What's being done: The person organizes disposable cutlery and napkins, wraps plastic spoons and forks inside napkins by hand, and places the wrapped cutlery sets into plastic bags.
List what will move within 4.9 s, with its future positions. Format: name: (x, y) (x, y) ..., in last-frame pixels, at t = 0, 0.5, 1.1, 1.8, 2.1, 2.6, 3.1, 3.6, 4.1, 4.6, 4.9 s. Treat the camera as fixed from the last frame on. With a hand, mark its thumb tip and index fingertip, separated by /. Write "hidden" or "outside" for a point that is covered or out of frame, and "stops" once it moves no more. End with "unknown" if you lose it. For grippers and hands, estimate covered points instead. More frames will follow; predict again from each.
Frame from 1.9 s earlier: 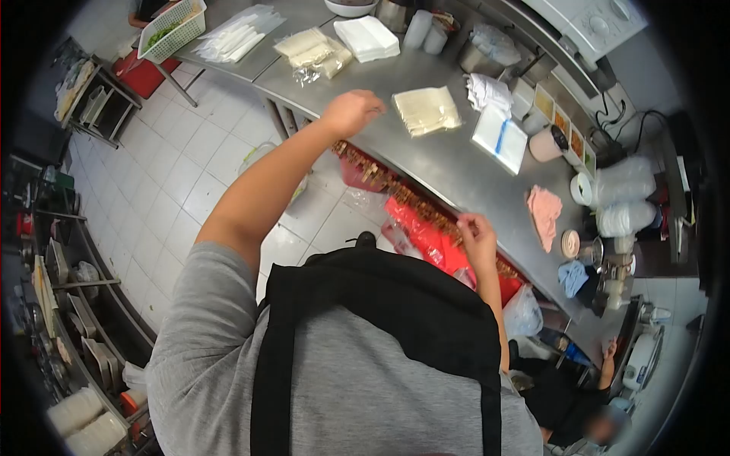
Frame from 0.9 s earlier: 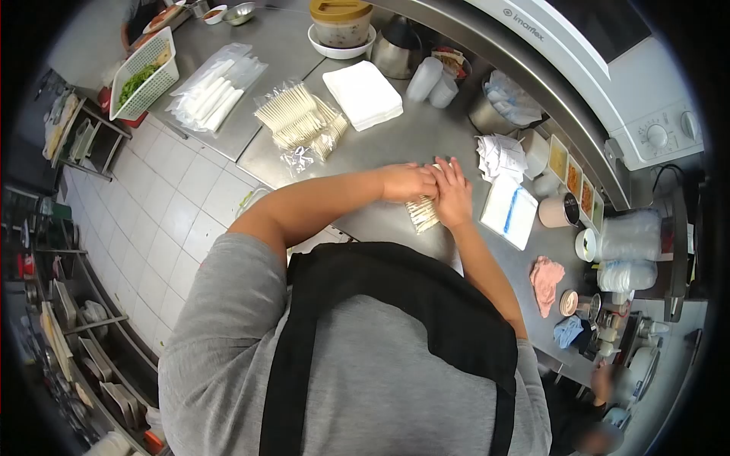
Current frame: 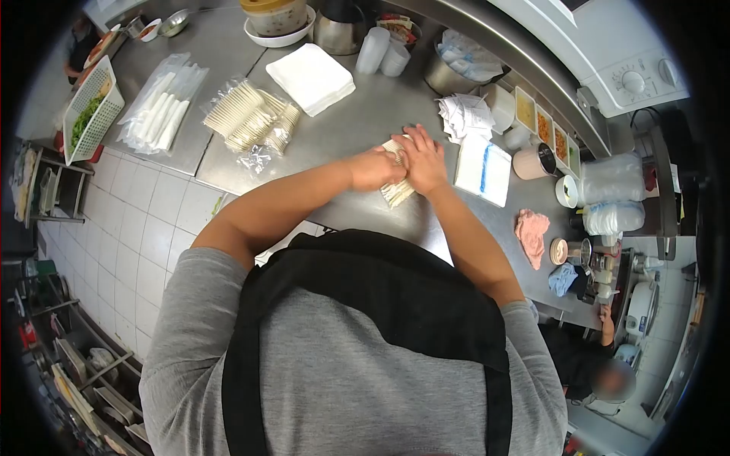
clear pack of cream plastic spoons: (398, 180) (401, 173) (392, 169) (399, 164) (424, 158) (425, 149) (377, 140) (390, 130) (405, 141) (413, 107) (409, 101)
left hand: (387, 183)/(390, 180) (397, 181)/(403, 182) (376, 188)/(378, 189) (370, 147)/(366, 131) (434, 119)/(435, 107) (400, 173)/(405, 161) (354, 123)/(354, 106) (360, 105)/(366, 93) (395, 109)/(403, 102) (413, 78)/(391, 67) (401, 116)/(402, 102)
right hand: (402, 154)/(396, 137) (409, 152)/(404, 131) (402, 151)/(399, 133) (428, 164)/(446, 150) (461, 169)/(441, 160) (429, 142)/(411, 126) (413, 160)/(429, 124) (441, 148)/(436, 134) (438, 143)/(432, 143) (435, 130)/(430, 130) (432, 134)/(437, 132)

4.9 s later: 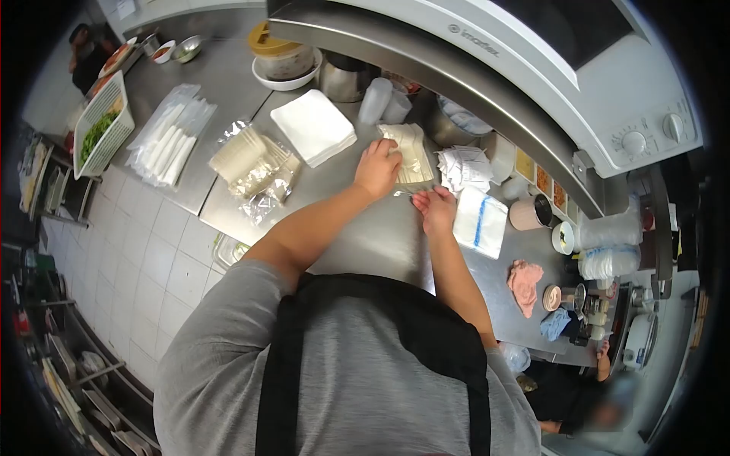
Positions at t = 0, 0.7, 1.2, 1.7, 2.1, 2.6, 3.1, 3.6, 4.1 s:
clear pack of cream plastic forks: (243, 161) (243, 161) (238, 153) (357, 218) (348, 220) (352, 255) (338, 228) stops
left hand: (399, 171)/(401, 158) (253, 209)/(245, 190) (217, 179)/(217, 157) (333, 200)/(335, 191) (325, 250)/(313, 230) (323, 246)/(320, 239) (322, 264)/(320, 257) (315, 251)/(309, 252) (313, 233)/(303, 222)
right hand: (430, 189)/(435, 186) (351, 225)/(351, 216) (313, 233)/(313, 221) (364, 262)/(368, 249) (352, 230)/(347, 220) (353, 241)/(354, 220) (356, 265)/(358, 250) (336, 257)/(336, 223) (337, 257)/(334, 224)

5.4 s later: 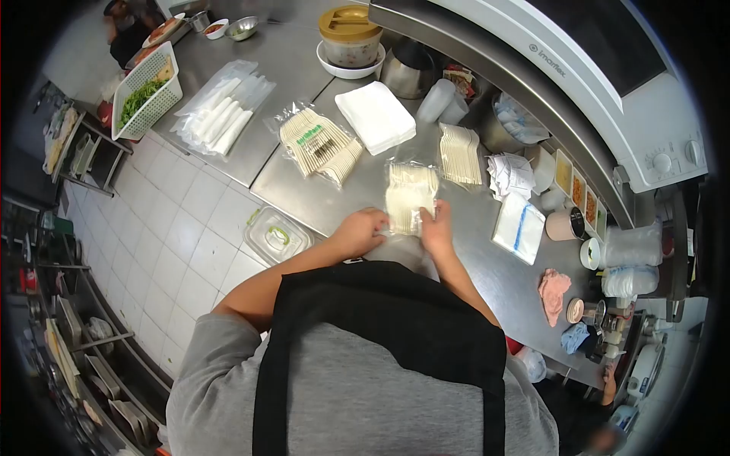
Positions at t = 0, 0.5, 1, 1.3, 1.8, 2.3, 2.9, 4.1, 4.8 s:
clear pack of cream plastic forks: (411, 197) (463, 192) (410, 149) (409, 137) stops
stacked green-label cutlery packs: (319, 145) (319, 145) (273, 137) (267, 134) stops
stack of white napkins: (375, 116) (368, 108) (344, 101) (342, 107) stops
single white napkin: hidden hidden hidden hidden hidden hidden (341, 107) (443, 201) (437, 234)
left hand: (380, 236)/(383, 224) (389, 146)/(407, 129) (348, 137)/(382, 127) (339, 152)/(339, 114) (254, 171)/(269, 153) (339, 140)/(352, 115) (337, 121)/(336, 119) (425, 235)/(439, 232) (414, 174)/(424, 171)
right hand: (420, 208)/(431, 203) (471, 207)/(480, 201) (424, 153)/(432, 149) (399, 172)/(413, 145) (385, 206)/(389, 184) (374, 195)/(376, 169) (418, 252)/(427, 239) (486, 245)/(477, 235) (479, 188)/(481, 188)

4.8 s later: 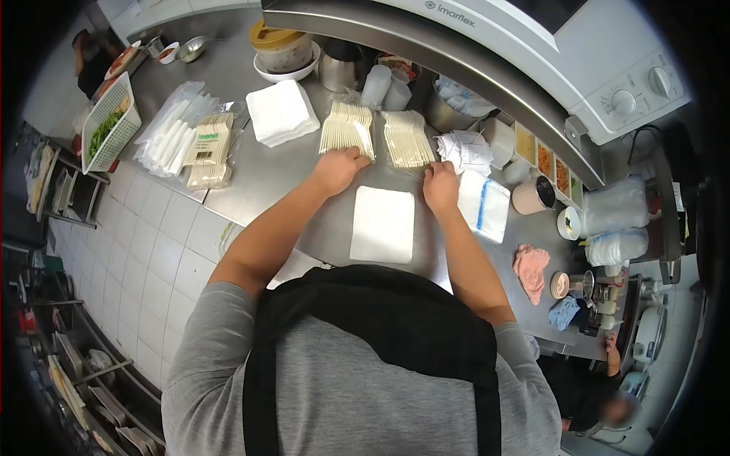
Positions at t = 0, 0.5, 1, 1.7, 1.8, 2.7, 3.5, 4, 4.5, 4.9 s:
clear pack of cream plastic forks: (347, 129) (347, 129) (347, 129) (353, 124) (354, 125) (356, 141) stops
single white napkin: (382, 225) (382, 225) (382, 225) (382, 225) (382, 225) (382, 225) (382, 225) (382, 225) (382, 225) (369, 243)
cream plastic fork: hidden hidden hidden hidden hidden (364, 164) (307, 210) (322, 191) (378, 224) (359, 230)
cream plastic spoon: hidden hidden hidden (433, 153) (435, 160) (432, 180) (313, 214) (322, 189) (378, 224) (358, 229)
left hand: (353, 166)/(364, 161) (357, 149)/(369, 144) (360, 147)/(359, 146) (360, 151)/(372, 147) (358, 154)/(367, 150) (352, 193)/(358, 189) (312, 234)/(313, 231) (324, 227)/(324, 222) (335, 284)/(346, 274) (337, 277)/(345, 271)
right hand: (427, 170)/(430, 169) (424, 169)/(430, 163) (415, 160)/(424, 155) (436, 172)/(441, 166) (436, 182)/(444, 171) (434, 202)/(437, 197) (319, 224)/(319, 221) (324, 217)/(327, 215) (396, 236)/(398, 232) (379, 241)/(383, 237)

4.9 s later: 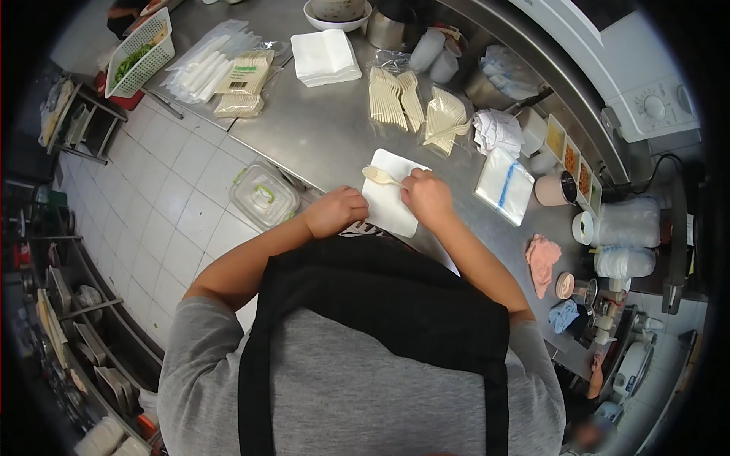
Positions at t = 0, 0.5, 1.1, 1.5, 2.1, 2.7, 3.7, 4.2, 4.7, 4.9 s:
single white napkin: (394, 194) (405, 174) (458, 210) (506, 294) (522, 302) (519, 289) (516, 280) (509, 257) (520, 246) (523, 249)
clear plastic bag: hidden hidden hidden hidden hidden (518, 197) (495, 232) (497, 242) (510, 222) (511, 229)
left hand: (356, 221)/(365, 216) (387, 155)/(389, 149) (462, 176)/(470, 172) (538, 258)/(543, 258) (514, 198)/(523, 184) (508, 189)/(514, 186) (490, 243)/(492, 236) (505, 243)/(505, 238) (523, 226)/(523, 213) (525, 228)/(521, 215)
right hand: (404, 193)/(409, 191) (414, 175)/(423, 172) (465, 215)/(473, 190) (504, 304)/(522, 287) (519, 310)/(536, 297) (517, 296)/(534, 280) (517, 285)/(517, 278) (508, 256)/(509, 255) (523, 245)/(522, 246) (525, 245)/(526, 245)

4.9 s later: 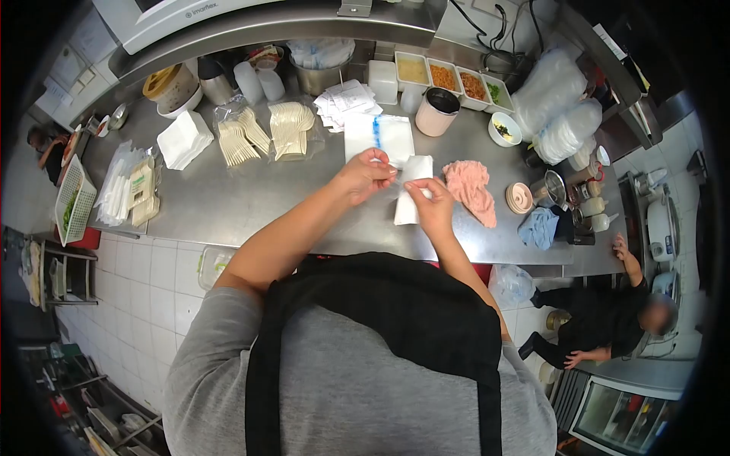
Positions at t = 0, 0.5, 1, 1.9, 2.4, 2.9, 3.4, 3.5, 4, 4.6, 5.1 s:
single white napkin: (413, 189) (429, 204) (427, 204) (442, 231) (479, 200) (436, 213) (400, 203) (393, 195) (386, 227) (368, 220) (369, 221)
clear plastic bag: (381, 179) (407, 190) (405, 188) (402, 190) (465, 189) (430, 174) (414, 194) (406, 198) (397, 215) (384, 214) (384, 211)
left hand: (395, 169)/(386, 160) (410, 199)/(408, 181) (404, 186)/(399, 170) (414, 210)/(433, 203) (457, 251)/(494, 233) (429, 234)/(456, 217) (432, 268)/(462, 264) (430, 243)/(454, 215) (371, 192)/(374, 187) (365, 187)/(366, 181) (355, 204)/(362, 189)
right hand: (407, 185)/(410, 185) (421, 200)/(427, 199) (423, 200)/(426, 199) (445, 254)/(437, 234) (451, 236)/(464, 214) (436, 223)/(434, 204) (401, 207)/(402, 181) (404, 217)/(399, 192) (398, 237)/(382, 225) (383, 240)/(364, 225) (379, 241)/(371, 218)

